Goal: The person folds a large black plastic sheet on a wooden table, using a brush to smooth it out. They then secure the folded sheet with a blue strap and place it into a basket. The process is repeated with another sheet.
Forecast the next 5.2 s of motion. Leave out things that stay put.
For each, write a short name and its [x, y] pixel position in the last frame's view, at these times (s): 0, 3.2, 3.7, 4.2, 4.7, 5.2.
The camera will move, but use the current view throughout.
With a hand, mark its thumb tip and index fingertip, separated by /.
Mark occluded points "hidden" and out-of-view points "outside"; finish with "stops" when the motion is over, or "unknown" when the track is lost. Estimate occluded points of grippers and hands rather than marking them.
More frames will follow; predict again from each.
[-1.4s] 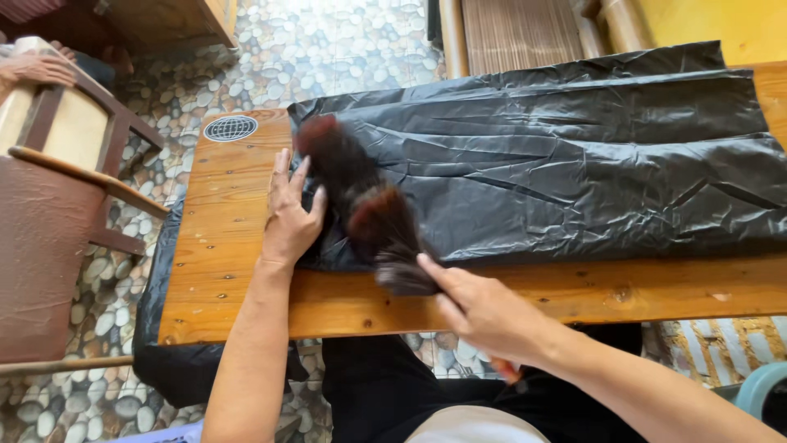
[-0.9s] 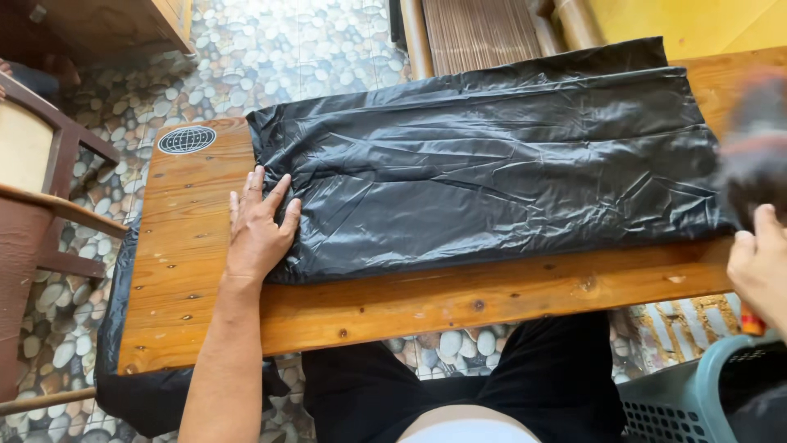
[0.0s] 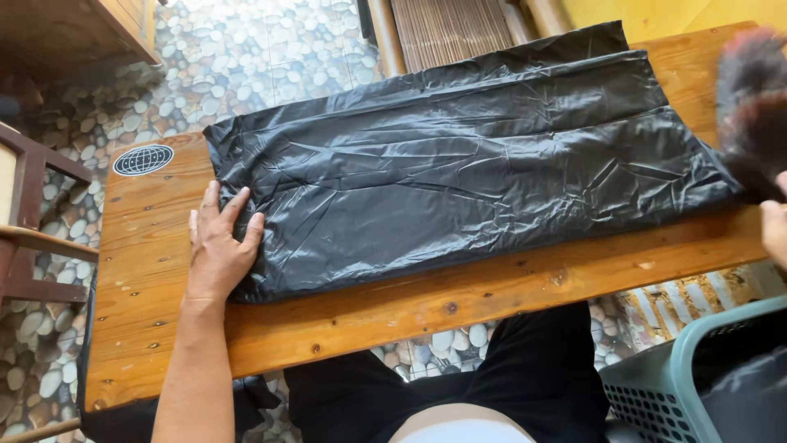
black plastic sheet: [461, 170] [487, 167] [503, 162] [486, 168] [492, 161] [481, 172]
feather duster with orange handle: [760, 135] hidden [487, 192] [378, 234] [308, 272] [690, 168]
left hand: [260, 220]/[247, 191] [263, 269]/[272, 238] [283, 263]/[282, 246] [262, 257]/[262, 238] [281, 264]/[257, 240] [279, 263]/[269, 241]

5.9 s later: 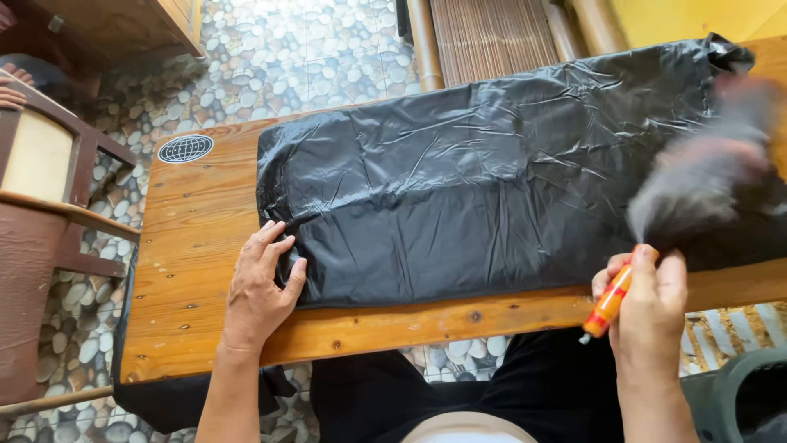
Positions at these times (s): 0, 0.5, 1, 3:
feather duster with orange handle: [689, 191] [392, 252] hidden hidden
left hand: [302, 262]/[294, 240] [304, 260]/[293, 241] [301, 257]/[292, 238] [291, 174]/[298, 170]
right hand: [635, 249]/[628, 262] [474, 310]/[456, 274] [716, 23]/outside [755, 131]/[749, 126]

